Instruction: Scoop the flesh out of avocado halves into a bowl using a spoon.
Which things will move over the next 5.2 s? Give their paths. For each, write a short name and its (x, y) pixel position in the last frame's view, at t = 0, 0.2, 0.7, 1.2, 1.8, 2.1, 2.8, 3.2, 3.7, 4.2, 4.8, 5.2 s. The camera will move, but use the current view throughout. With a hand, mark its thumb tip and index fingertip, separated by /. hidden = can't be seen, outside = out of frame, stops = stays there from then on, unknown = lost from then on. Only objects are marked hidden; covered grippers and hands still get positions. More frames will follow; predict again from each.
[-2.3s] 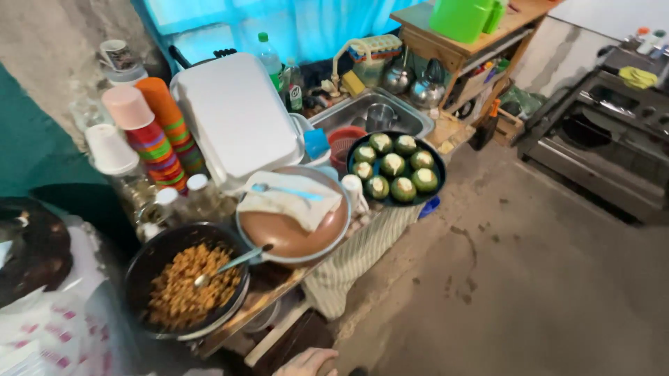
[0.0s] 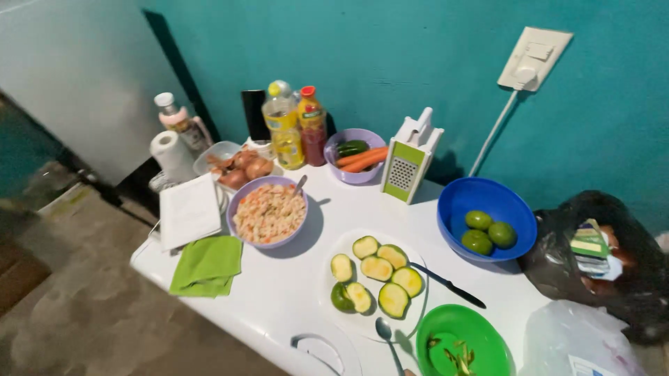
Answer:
metal spoon: hidden hidden hidden hidden outside (477, 362) (433, 355) (414, 369) (409, 371) (415, 363) (422, 354) (456, 366)
small green squash half: (342, 267) (342, 267) (318, 310) (399, 304) (488, 340) (483, 333) (481, 330) (488, 332) (491, 332) (468, 335) (431, 344) (448, 343)

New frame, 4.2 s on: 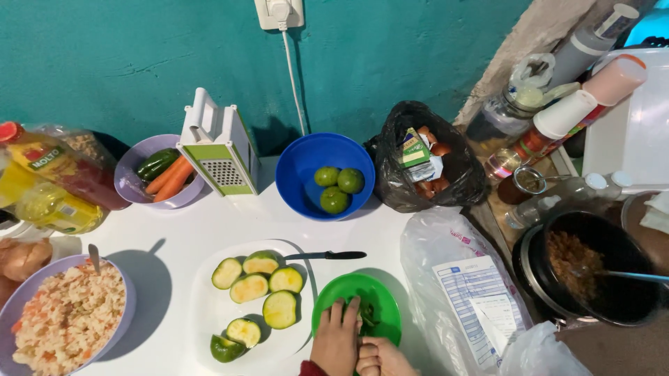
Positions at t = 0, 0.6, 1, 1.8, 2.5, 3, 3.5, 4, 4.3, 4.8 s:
metal spoon: (366, 333) (373, 323) (399, 331) (391, 322) (396, 316) (367, 321) (371, 322) (399, 334) (404, 317) (403, 319)
small green squash half: (355, 319) (340, 327) (343, 326) (343, 318) (349, 316) (349, 311) stops
left hand: (358, 324)/(355, 297) (328, 309)/(339, 303) (329, 307)/(350, 305) (335, 300)/(349, 299) (336, 298)/(351, 291) (337, 297)/(348, 286) (337, 304)/(349, 289) (330, 296)/(346, 282) stops
right hand: (359, 339)/(368, 342) (374, 326)/(373, 330) (362, 332)/(358, 315) (361, 344)/(349, 326) (371, 324)/(363, 305) (366, 323)/(367, 328) (366, 316)/(367, 329) (365, 338)/(363, 313) (373, 330)/(366, 304) (372, 327)/(366, 309)

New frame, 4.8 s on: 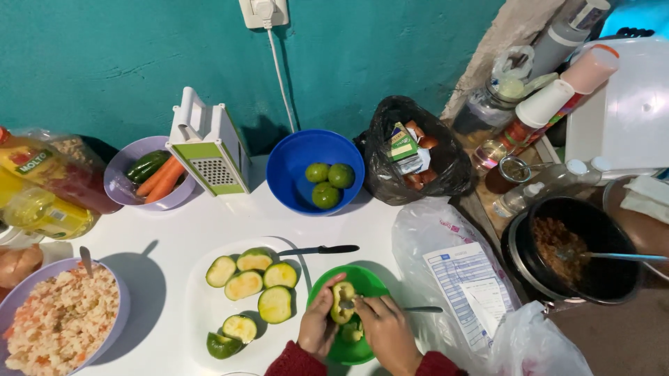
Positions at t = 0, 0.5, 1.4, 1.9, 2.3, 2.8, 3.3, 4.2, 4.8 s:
metal spoon: (395, 308) (391, 309) (391, 321) (361, 318) (402, 308) (386, 310) (377, 327) (370, 314) (390, 332)
small green squash half: (343, 302) (341, 304) (342, 299) (349, 304) (327, 302) (330, 302) (337, 300) (339, 305) (339, 299)
left hand: (324, 288)/(340, 276) (324, 287)/(343, 277) (329, 284)/(344, 272) (341, 297)/(353, 284) (310, 292)/(326, 275) (307, 291)/(326, 274) (321, 291)/(337, 275) (327, 296)/(342, 282) (327, 288)/(339, 273)
right hand: (366, 317)/(360, 300) (369, 325)/(356, 302) (359, 319)/(357, 309) (359, 314)/(359, 327) (375, 305)/(374, 304) (363, 318)/(353, 294) (357, 318)/(357, 315) (366, 316)/(363, 319) (362, 326)/(357, 310)

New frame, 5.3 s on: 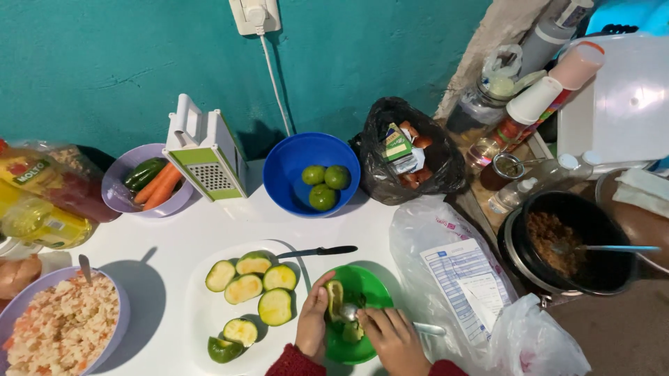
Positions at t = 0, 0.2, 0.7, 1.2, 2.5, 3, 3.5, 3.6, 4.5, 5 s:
metal spoon: (393, 322) (390, 322) (389, 301) (389, 325) (390, 326) (388, 313) (386, 301) (387, 302) (373, 308) (359, 311)
small green squash half: (334, 300) (337, 301) (333, 300) (322, 302) (290, 297) (247, 306) (215, 320) (218, 317) (206, 313) (206, 313)
dark-skinned green squash half: (224, 350) (224, 350) (224, 350) (224, 350) (224, 350) (224, 350) (224, 350) (224, 350) (216, 346) (328, 328)
left hand: (323, 285)/(335, 272) (323, 287)/(336, 274) (322, 288)/(333, 273) (302, 291)/(317, 272) (271, 292)/(288, 274) (229, 302)/(246, 288) (208, 304)/(207, 297) (217, 304)/(211, 295) (243, 349)/(202, 334) (340, 354)/(314, 306)
right hand: (368, 329)/(360, 310) (369, 327)/(360, 308) (373, 317)/(357, 296) (380, 332)/(370, 319) (390, 325)/(390, 314) (389, 318)/(391, 307) (386, 308)/(390, 299) (388, 310)/(392, 301) (376, 312)/(378, 306) (369, 320)/(363, 312)

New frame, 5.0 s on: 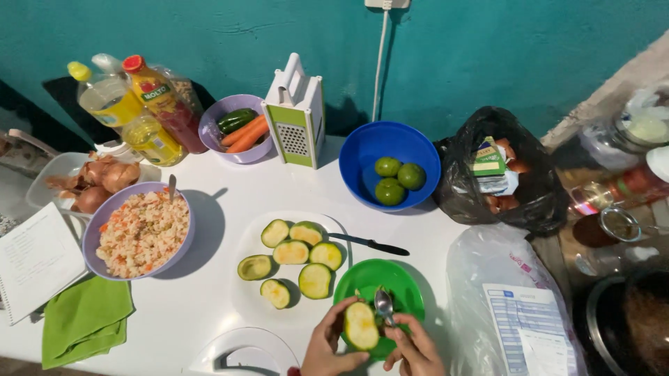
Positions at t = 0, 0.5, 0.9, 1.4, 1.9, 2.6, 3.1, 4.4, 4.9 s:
metal spoon: (389, 319) (432, 337) (435, 333) (411, 336) (418, 350) (437, 355) (440, 359) (392, 332) (380, 337)
dark-skinned green squash half: (360, 326) (373, 328) (375, 329) (373, 325) (373, 332) (377, 334) (377, 339) (377, 335) (374, 333)
left hand: (362, 355)/(349, 298) (387, 357)/(379, 300) (381, 354)/(384, 304) (384, 347)/(378, 300) (383, 345)/(374, 303) (375, 348)/(379, 307) (377, 356)/(382, 310) (391, 342)/(376, 306) (381, 332)/(367, 304)
right hand: (397, 332)/(392, 321) (408, 334)/(407, 314) (420, 343)/(399, 310) (397, 330)/(396, 327) (397, 339)/(400, 336) (392, 329)/(402, 341) (393, 337)/(403, 345) (389, 335)/(399, 345) (379, 335)/(384, 358)

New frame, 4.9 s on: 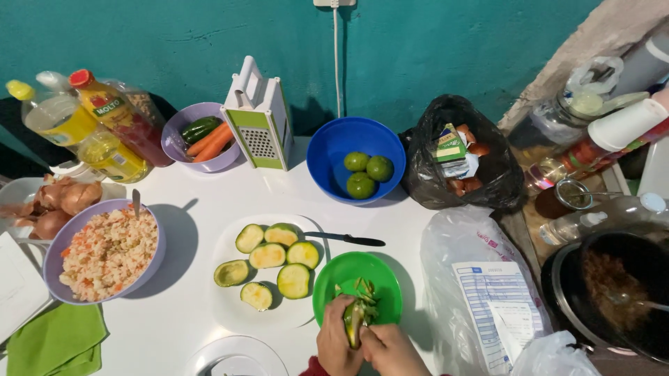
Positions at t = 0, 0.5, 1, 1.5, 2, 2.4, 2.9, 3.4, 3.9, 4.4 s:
metal spoon: (365, 329) (355, 327) (414, 329) (373, 330) (401, 332) (393, 319) (405, 330) (379, 318) (368, 331) (370, 323)
dark-skinned green squash half: (353, 324) (346, 319) (357, 312) (356, 313) (330, 302) (347, 310) (348, 314) (355, 314) (353, 310) (342, 308)
left hand: (364, 323)/(347, 297) (363, 330)/(343, 297) (348, 285)/(365, 290) (338, 290)/(363, 300) (308, 288)/(324, 280) (328, 287)/(348, 283) (331, 288)/(359, 294) (338, 287)/(363, 290) (344, 296)/(357, 287) (331, 293)/(344, 285)
right hand: (364, 327)/(370, 349) (358, 332)/(370, 347) (371, 318)/(380, 327) (363, 324)/(370, 346) (371, 315)/(377, 315) (364, 311)/(371, 309) (379, 334)/(378, 324) (372, 319)/(375, 318) (361, 324)/(366, 342) (366, 318)/(370, 336)

